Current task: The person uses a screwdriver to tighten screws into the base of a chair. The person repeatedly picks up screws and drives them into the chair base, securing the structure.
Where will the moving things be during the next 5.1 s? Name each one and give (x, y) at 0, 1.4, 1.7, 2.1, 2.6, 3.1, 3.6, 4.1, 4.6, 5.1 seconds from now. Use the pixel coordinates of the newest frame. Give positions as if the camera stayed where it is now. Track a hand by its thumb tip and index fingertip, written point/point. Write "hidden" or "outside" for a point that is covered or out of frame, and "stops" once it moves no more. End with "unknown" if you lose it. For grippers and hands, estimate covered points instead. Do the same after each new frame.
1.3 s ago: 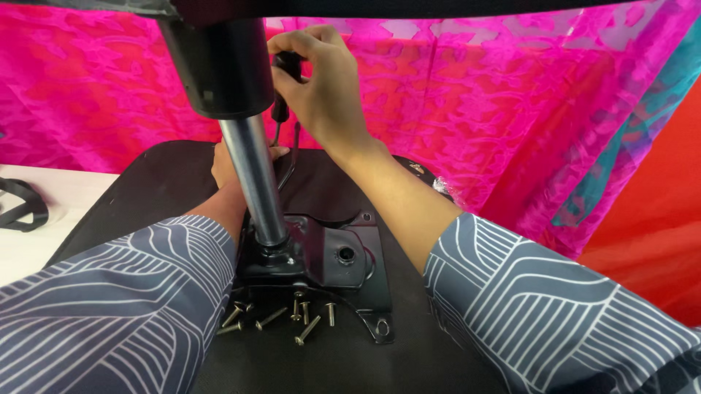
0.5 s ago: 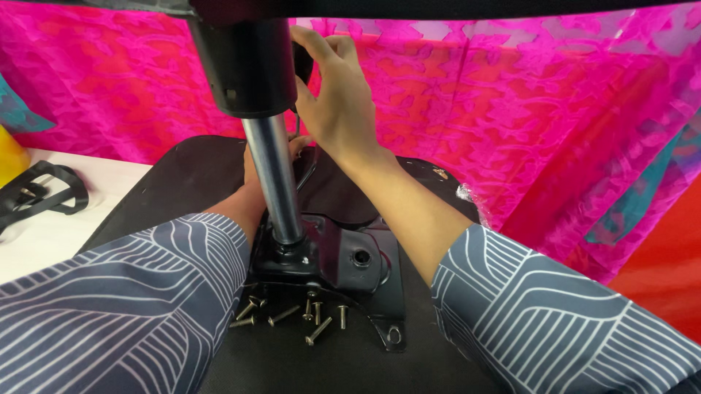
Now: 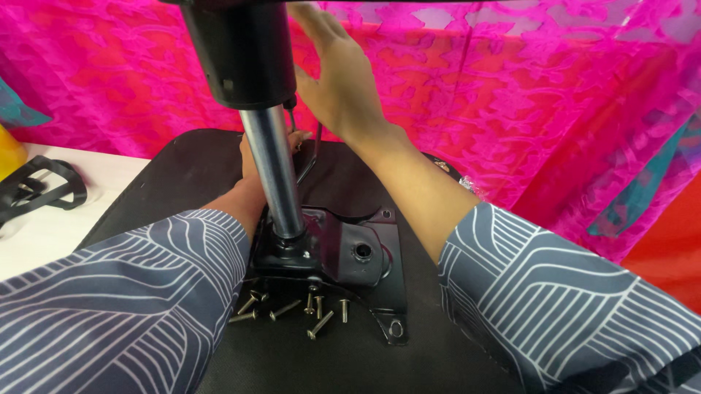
black-handled screwdriver: (290, 96) (307, 83) (303, 78) (314, 75) (304, 75) (311, 79) (316, 84) (320, 91) (316, 83) (315, 86)
silver screw: hidden hidden hidden hidden (296, 140) (293, 143) (286, 142) (280, 142) (285, 144) (285, 144)
left hand: (308, 134)/(291, 137) (299, 126)/(300, 129) (298, 127)/(300, 127) (300, 128)/(303, 125) (300, 128)/(294, 123) (299, 128)/(298, 127) (299, 135)/(295, 135) (292, 144)/(290, 135) stops
right hand: (282, 59)/outside (288, 51)/(303, 30) (303, 50)/(314, 27) (308, 41)/(317, 22) (299, 24)/(303, 13) (308, 53)/(313, 19) (311, 61)/(343, 34) (300, 71)/(324, 68) (293, 58)/(321, 58) (287, 67)/(318, 61)

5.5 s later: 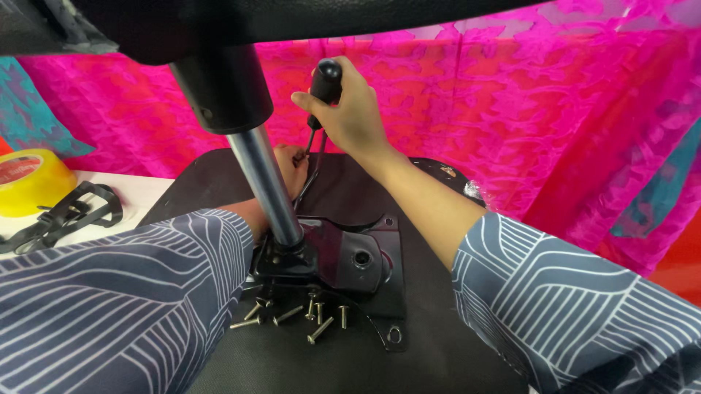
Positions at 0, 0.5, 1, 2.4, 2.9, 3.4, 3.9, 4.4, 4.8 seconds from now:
black-handled screwdriver: (319, 105) (323, 100) (333, 96) (331, 94) (327, 97) (328, 103) (324, 107) (330, 102) (332, 106)
right hand: (292, 98)/(318, 83) (300, 90)/(328, 76) (325, 86)/(347, 60) (318, 80)/(327, 56) (316, 75)/(326, 53) (318, 86)/(328, 59) (311, 87)/(319, 64) (323, 79)/(337, 58) (325, 85)/(336, 63)

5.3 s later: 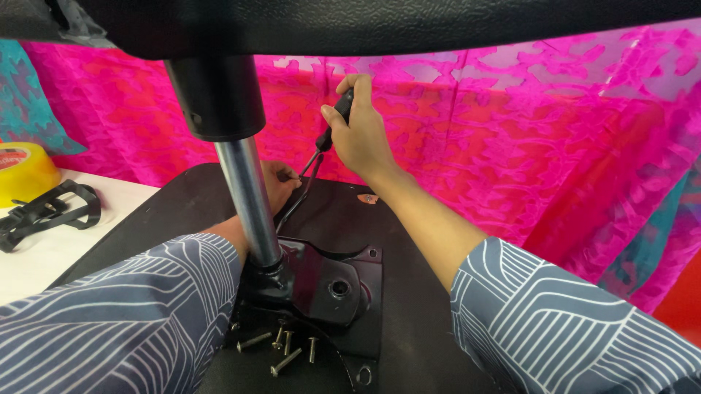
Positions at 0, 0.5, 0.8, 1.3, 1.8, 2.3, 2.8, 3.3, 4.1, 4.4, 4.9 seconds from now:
black-handled screwdriver: (330, 131) (324, 136) (324, 136) (323, 132) (323, 129) (316, 129) (327, 131) (296, 123) (300, 117) (302, 118) (326, 121)
left hand: (299, 181)/(295, 179) (302, 183)/(300, 174) (300, 182)/(299, 176) (302, 182)/(294, 176) (303, 183)/(295, 177) (303, 181)/(295, 178) (302, 182)/(294, 177) (308, 175)/(310, 170) (306, 168)/(303, 163) (300, 165)/(305, 165) (314, 172)/(308, 166)
right hand: (326, 107)/(343, 90) (318, 114)/(332, 95) (319, 113)/(331, 97) (319, 109)/(335, 92) (316, 105)/(331, 84) (310, 109)/(319, 88) (324, 108)/(337, 82) (283, 111)/(290, 60) (287, 86)/(299, 65) (294, 86)/(304, 68) (335, 90)/(347, 74)

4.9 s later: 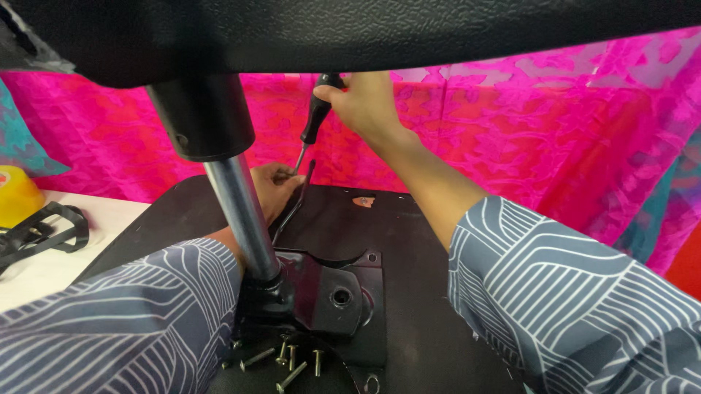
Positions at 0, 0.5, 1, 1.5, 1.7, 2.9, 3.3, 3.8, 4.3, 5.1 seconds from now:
black-handled screwdriver: (313, 124) (293, 119) (299, 116) (296, 124) (304, 120) (281, 126) (286, 124) (284, 117) (294, 116) (294, 122)
silver screw: (292, 184) (294, 184) (293, 170) (290, 182) (293, 171) (291, 184) (292, 183) (293, 178) (296, 183) (290, 178)
left hand: (306, 175)/(299, 170) (301, 173)/(299, 174) (299, 171)/(300, 164) (301, 178)/(296, 170) (297, 173)/(300, 168) (295, 172)/(300, 169) (299, 171)/(295, 168) (296, 162)/(298, 165) (303, 170)/(301, 172) (296, 183)/(297, 175)
right hand: (319, 92)/(331, 74) (282, 76)/(296, 62) (289, 72)/(298, 55) (283, 96)/(292, 69) (298, 91)/(316, 54) (267, 102)/(263, 74) (267, 102)/(272, 67) (271, 98)/(272, 55) (287, 84)/(292, 53) (286, 102)/(291, 66)

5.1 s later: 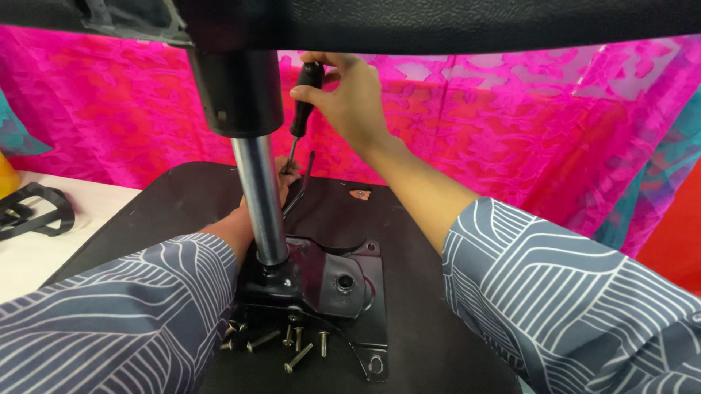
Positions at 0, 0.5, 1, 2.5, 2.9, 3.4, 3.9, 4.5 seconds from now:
black-handled screwdriver: (302, 114) (311, 117) (315, 112) (310, 116) (309, 114) (320, 120) (325, 125) (420, 139)
left hand: (292, 176)/(294, 168) (301, 178)/(289, 168) (302, 174)/(295, 168) (300, 176)/(292, 168) (301, 175)/(297, 168) (306, 182)/(292, 173) (306, 182)/(290, 175) (184, 210)/(208, 233)
right hand: (296, 94)/(303, 58) (312, 101)/(318, 60) (305, 84)/(317, 53) (297, 116)/(306, 59) (299, 114)/(304, 55) (314, 111)/(330, 59) (313, 118)/(347, 80) (419, 126)/(449, 117)

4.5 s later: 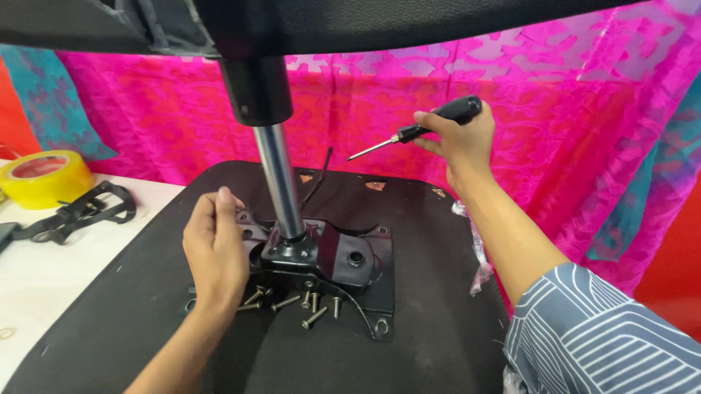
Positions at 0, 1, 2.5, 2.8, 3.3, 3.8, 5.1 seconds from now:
black-handled screwdriver: (422, 128) (481, 219) (425, 149) (422, 141) (398, 135) (388, 136) (399, 135)
left hand: (224, 191)/(242, 212) (340, 332)/(334, 313) (404, 225)/(394, 208) (393, 211)/(371, 188) (386, 170)/(389, 173) (385, 174)/(387, 170) (391, 173)/(389, 175)
right hand: (420, 116)/(448, 107) (476, 226)/(499, 185) (420, 150)/(430, 124) (416, 143)/(422, 109) (395, 141)/(401, 112) (381, 153)/(394, 141) (385, 149)/(401, 135)

